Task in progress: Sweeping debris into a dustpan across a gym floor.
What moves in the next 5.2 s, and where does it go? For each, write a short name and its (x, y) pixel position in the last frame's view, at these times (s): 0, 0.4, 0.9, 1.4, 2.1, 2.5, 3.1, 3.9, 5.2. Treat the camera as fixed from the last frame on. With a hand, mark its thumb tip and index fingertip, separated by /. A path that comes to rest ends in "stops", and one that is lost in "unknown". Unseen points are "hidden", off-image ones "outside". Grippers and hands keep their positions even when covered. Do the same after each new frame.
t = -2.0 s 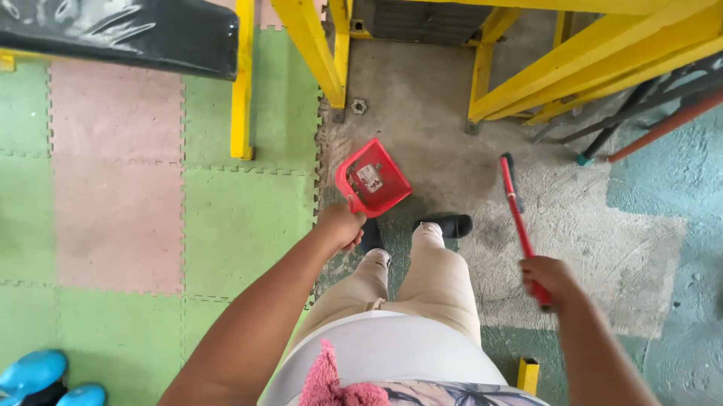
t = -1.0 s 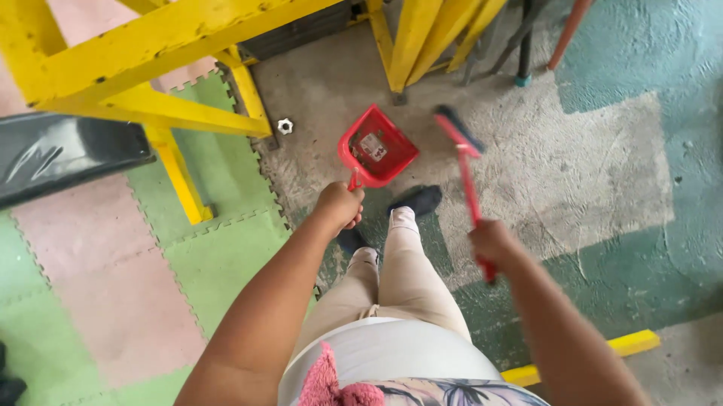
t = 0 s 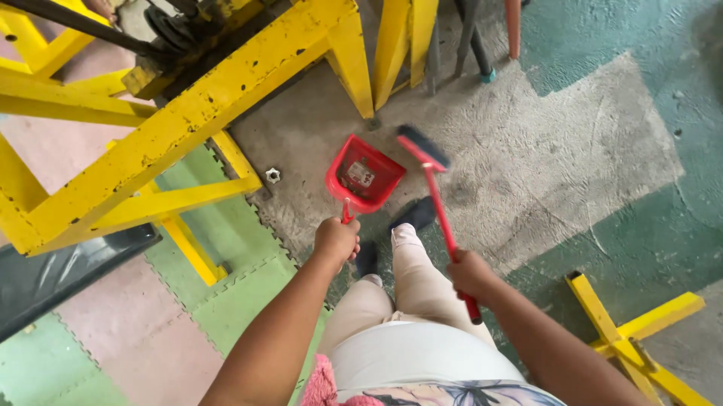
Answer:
red long-handled dustpan: (363, 177) (343, 187) (368, 226) (425, 275) (535, 276) (592, 222) (651, 139) outside outside
red broom with black bristles: (442, 217) (429, 238) (465, 306) (498, 342) (571, 375) (595, 351) (630, 298) (680, 304) (617, 345)
left hand: (358, 223)/(357, 229) (322, 229)/(320, 239) (335, 243)/(323, 256) (385, 281)/(367, 290) (460, 277)/(451, 288) (510, 235)/(502, 238) (557, 153)/(551, 153) (633, 141)/(628, 142) (676, 188)/(665, 184)
right hand: (449, 266)/(447, 263) (441, 297)/(438, 285) (449, 354)/(448, 347) (489, 387)/(484, 384) outside (565, 392)/(562, 390) (596, 340)/(587, 328) (659, 316)/(659, 317) (582, 357)/(584, 356)

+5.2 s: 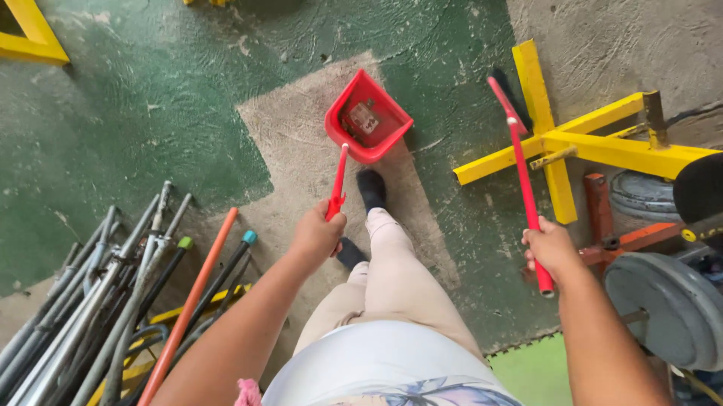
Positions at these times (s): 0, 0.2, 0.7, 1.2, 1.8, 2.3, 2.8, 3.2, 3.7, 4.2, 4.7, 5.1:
red long-handled dustpan: (366, 121) (374, 126) (376, 143) (378, 150) (367, 170) (372, 170) (376, 176) (382, 181) (385, 188) (379, 191) (377, 189) (392, 187)
red broom with black bristles: (525, 184) (510, 183) (511, 165) (512, 194) (435, 246) (432, 213) (512, 201) (434, 252) (450, 235) (478, 233) (416, 258) (498, 223)
left hand: (343, 216)/(342, 210) (347, 218)/(345, 217) (353, 210)/(351, 216) (356, 214)/(355, 220) (361, 215)/(356, 233) (363, 220)/(357, 234) (364, 225)/(356, 238) (365, 233)/(357, 241) (367, 238)/(357, 246) (368, 237)/(358, 249) (361, 237)/(351, 247) (365, 230)/(357, 239)
right hand: (524, 234)/(529, 218) (503, 230)/(503, 225) (502, 207)/(501, 208) (519, 249)/(523, 232) (451, 297)/(455, 275) (428, 266)/(428, 257) (502, 251)/(502, 248) (441, 303)/(444, 283) (435, 280)/(435, 272) (470, 287)/(474, 274) (423, 311)/(427, 286) (492, 273)/(502, 255)

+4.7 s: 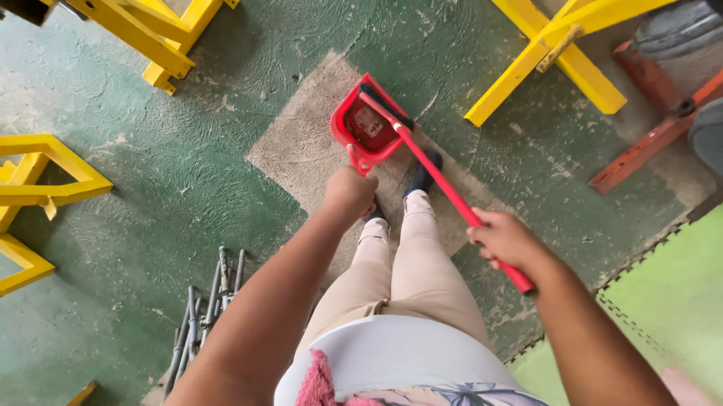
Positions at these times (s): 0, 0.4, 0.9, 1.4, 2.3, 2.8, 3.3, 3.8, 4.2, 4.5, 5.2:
red long-handled dustpan: (368, 126) (380, 116) (385, 92) (384, 92) (370, 146) (367, 155) (369, 155) (406, 160) (401, 162) (405, 163) (409, 173)
red broom with black bristles: (444, 184) (521, 111) (468, 140) (507, 65) (452, 179) (490, 163) (473, 214) (539, 232) (493, 249) (477, 217) (516, 228)
left hand: (372, 180)/(368, 194) (371, 170)/(368, 182) (384, 143)/(379, 159) (388, 143)/(385, 155) (365, 204)/(362, 215) (362, 208)/(358, 221) (361, 206)/(355, 219) (396, 208)/(389, 214) (401, 209)/(393, 221) (405, 211)/(398, 221) (406, 219)/(397, 228)
right hand: (470, 233)/(470, 209) (535, 166)/(542, 144) (480, 194)/(481, 178) (516, 122)/(516, 117) (458, 229)/(457, 221) (500, 215)/(497, 206) (498, 271)/(502, 247) (535, 267)/(536, 267) (517, 297)/(514, 277) (483, 268)/(481, 255) (513, 265)/(515, 264)

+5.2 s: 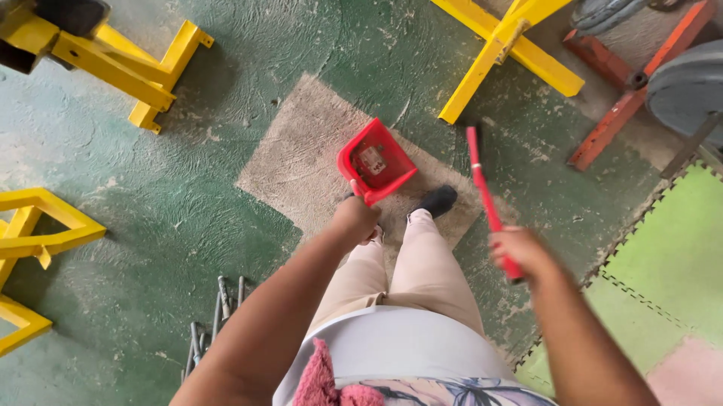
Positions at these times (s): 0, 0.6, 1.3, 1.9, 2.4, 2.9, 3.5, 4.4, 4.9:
red long-handled dustpan: (374, 164) (371, 150) (448, 131) (456, 93) (460, 74) (464, 66) (461, 71) (456, 111) (463, 103)
red broom with black bristles: (488, 203) (467, 204) (596, 168) (625, 119) (567, 77) (558, 80) (569, 85) (570, 152) (549, 139)
left hand: (378, 209)/(371, 219) (367, 195)/(364, 207) (430, 166)/(427, 174) (452, 139)/(449, 146) (464, 117)/(462, 130) (472, 113)/(468, 124) (468, 114)/(465, 130) (462, 143)/(458, 155) (473, 137)/(472, 151)
right hand: (490, 240)/(493, 238) (503, 245)/(494, 232) (616, 204)/(617, 210) (626, 153)/(628, 159) (573, 123)/(575, 127) (558, 130)/(555, 129) (580, 133)/(577, 130) (616, 188)/(606, 170) (572, 188)/(568, 174)

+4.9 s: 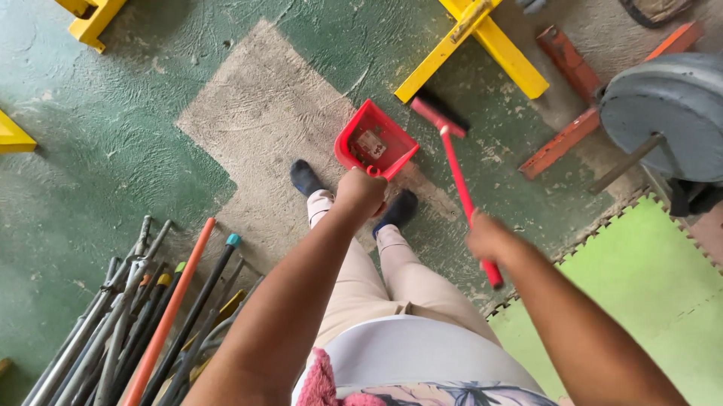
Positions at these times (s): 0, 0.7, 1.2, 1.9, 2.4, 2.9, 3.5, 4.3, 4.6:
red long-handled dustpan: (374, 144) (371, 155) (364, 160) (331, 148) (278, 119) (267, 108) (250, 70) (215, 41) (217, 45)
red broom with black bristles: (461, 186) (465, 191) (541, 180) (438, 191) (411, 160) (434, 89) (351, 91) (345, 25) (323, 36)
left hand: (380, 179)/(379, 192) (371, 202)/(366, 214) (343, 209)/(341, 216) (318, 197)/(318, 203) (284, 172)/(282, 184) (261, 156)/(262, 167) (264, 113)/(265, 131) (239, 92)/(243, 107) (236, 97)/(238, 114)
right hand: (473, 238)/(474, 222) (474, 240)/(475, 230) (581, 223)/(575, 203) (471, 228)/(466, 212) (415, 196)/(416, 197) (464, 129)/(465, 115) (376, 129)/(374, 121) (372, 61)/(374, 54) (363, 50)/(358, 45)

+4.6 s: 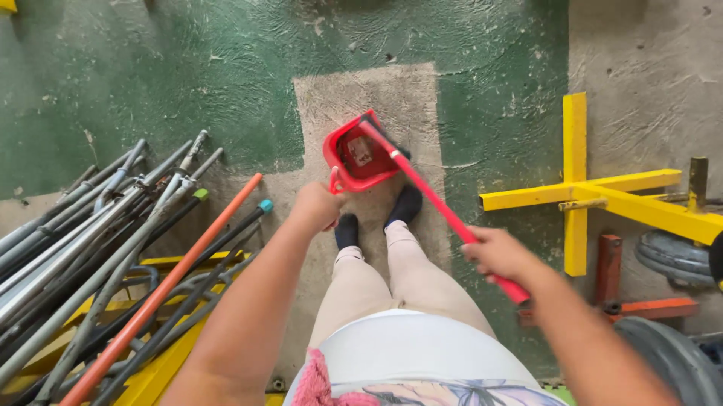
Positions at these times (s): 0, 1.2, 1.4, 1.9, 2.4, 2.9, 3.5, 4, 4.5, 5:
red long-handled dustpan: (360, 153) (309, 112) (294, 92) (245, 41) (225, 36) (220, 27) (224, 27) (223, 14) (214, 15) (218, 25)
red broom with black bristles: (441, 208) (439, 125) (460, 101) (383, 84) (398, 51) (318, 104) outside (335, 53) outside (376, 8)
left hand: (344, 199)/(335, 213) (277, 161)/(278, 169) (257, 138)/(260, 145) (239, 90)/(240, 102) (240, 74)/(241, 84) (246, 60)/(248, 71) (219, 71)/(221, 85) (232, 56)/(233, 73) (236, 55)/(238, 68) (223, 87)/(226, 95)
right hand: (464, 250)/(459, 232) (467, 163)/(462, 150) (478, 132)/(476, 133) (384, 129)/(383, 126) (421, 83)/(422, 78) (335, 140)/(342, 133) (469, 26)/(472, 29) (362, 78)/(363, 75) (402, 22)/(403, 22) (407, 22)/(411, 18)

